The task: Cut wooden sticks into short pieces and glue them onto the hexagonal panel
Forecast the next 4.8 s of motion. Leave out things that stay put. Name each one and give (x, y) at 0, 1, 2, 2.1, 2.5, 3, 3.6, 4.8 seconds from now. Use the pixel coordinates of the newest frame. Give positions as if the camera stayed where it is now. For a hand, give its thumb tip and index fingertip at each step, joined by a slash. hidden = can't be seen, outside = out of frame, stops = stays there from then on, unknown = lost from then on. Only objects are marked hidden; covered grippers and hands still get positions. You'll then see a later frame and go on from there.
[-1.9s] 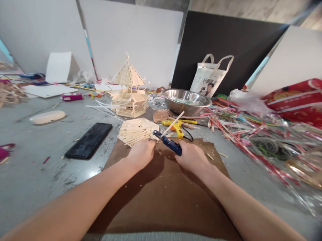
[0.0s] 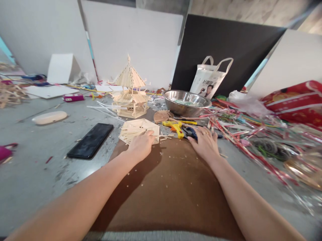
blue-handled cutter: (192, 133) (201, 140) stops
thin wooden stick: (167, 137) (166, 147) (168, 144) (168, 144) (171, 147) stops
left hand: (151, 141)/(152, 143) (158, 146)/(159, 150) (164, 152)/(163, 156) (165, 152)/(164, 156) (169, 157)/(167, 161) stops
right hand: (189, 137)/(193, 129) (173, 147)/(169, 143) (174, 144)/(177, 133) (174, 145)/(175, 135) (168, 151)/(165, 152) (168, 153)/(164, 151) (167, 154)/(164, 156) (166, 154)/(163, 150)

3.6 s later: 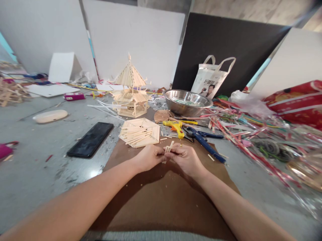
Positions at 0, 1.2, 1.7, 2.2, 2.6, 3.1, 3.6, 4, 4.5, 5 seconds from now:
blue-handled cutter: (202, 141) (202, 141) (202, 141) (199, 137) (208, 128) (191, 130) (187, 135) (190, 134) (173, 140) (170, 142)
thin wooden stick: (171, 147) (172, 147) (170, 143) (161, 137) (161, 136) (163, 137) (163, 141) (168, 141) (158, 136) (162, 135)
left hand: (169, 158)/(164, 163) (169, 156)/(166, 162) (167, 154)/(166, 158) (160, 144)/(154, 152) (160, 144)/(154, 152) (161, 146)/(160, 151) (163, 149)/(159, 155) (166, 150)/(163, 157) (154, 140)/(152, 144) (152, 142)/(154, 142)
right hand: (166, 154)/(164, 156) (166, 153)/(163, 150) (171, 148)/(168, 147) (205, 145)/(205, 140) (209, 135)/(213, 132) (186, 141)/(183, 138) (184, 150)/(178, 144) (183, 149)/(177, 142) (177, 152)/(177, 136) (174, 154)/(174, 138)

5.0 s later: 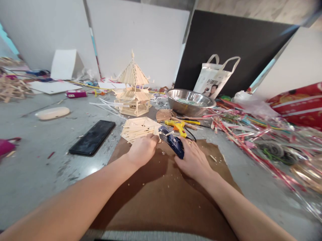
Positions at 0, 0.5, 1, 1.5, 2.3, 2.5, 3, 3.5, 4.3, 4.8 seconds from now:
blue-handled cutter: (174, 143) (174, 142) (174, 142) (174, 143) (178, 142) (177, 143) (176, 145) (178, 145) stops
thin wooden stick: (166, 135) (168, 135) (168, 135) (167, 136) (170, 133) (171, 133) (171, 136) (173, 137) stops
left hand: (156, 142)/(157, 142) (157, 143)/(156, 145) (157, 144)/(156, 147) (157, 144)/(156, 149) (160, 140)/(162, 131) (163, 143)/(162, 140) (166, 143)/(170, 145) (170, 144)/(174, 145) (168, 145)/(170, 153) (167, 144)/(169, 153)
right hand: (178, 154)/(178, 138) (179, 155)/(179, 144) (179, 153)/(181, 146) (179, 152)/(181, 147) (181, 151)/(183, 144) (180, 154)/(180, 143) (180, 155)/(177, 141) (182, 155)/(178, 140) (183, 158)/(177, 143) (184, 158)/(178, 147)

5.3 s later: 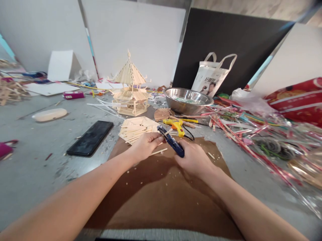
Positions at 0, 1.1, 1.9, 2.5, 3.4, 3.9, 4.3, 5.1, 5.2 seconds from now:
right hand: (177, 154)/(177, 149) (179, 154)/(177, 143) (182, 156)/(175, 142) (181, 157)/(178, 150) (177, 154)/(178, 156) (180, 155)/(180, 153) (182, 156)/(178, 149) (179, 156)/(179, 156) (179, 155)/(178, 156)

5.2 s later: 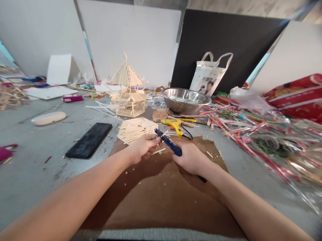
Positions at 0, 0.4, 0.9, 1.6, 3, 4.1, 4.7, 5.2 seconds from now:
blue-handled cutter: (172, 145) (172, 144) (173, 145) (174, 146) (173, 144) (191, 129) (192, 134) (199, 142)
thin wooden stick: (164, 135) (164, 134) (164, 133) (165, 136) (164, 133) (162, 135) (164, 142) hidden
left hand: (162, 137)/(160, 144) (162, 137)/(161, 145) (162, 138)/(160, 145) (161, 141)/(160, 148) (162, 136)/(162, 142) (159, 139)/(158, 148) (160, 144)/(158, 149) (163, 147)/(159, 151)
right hand: (175, 154)/(175, 155) (175, 153)/(175, 156) (176, 154)/(177, 156) (179, 156)/(173, 147) (174, 154)/(175, 154) (188, 137)/(192, 124) (187, 134)/(187, 126) (168, 148)/(166, 147)

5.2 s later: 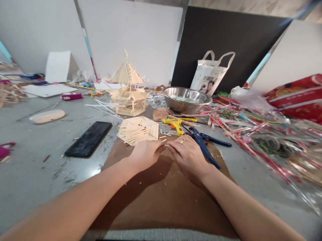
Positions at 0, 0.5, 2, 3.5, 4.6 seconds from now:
left hand: (164, 147)/(161, 151) (160, 150)/(158, 152) (154, 151)/(156, 149) (136, 135)/(136, 134) (140, 133)/(137, 130)
right hand: (170, 148)/(168, 147) (168, 149)/(171, 154) (165, 154)/(160, 151) (162, 161)/(156, 156) (162, 161)/(156, 155)

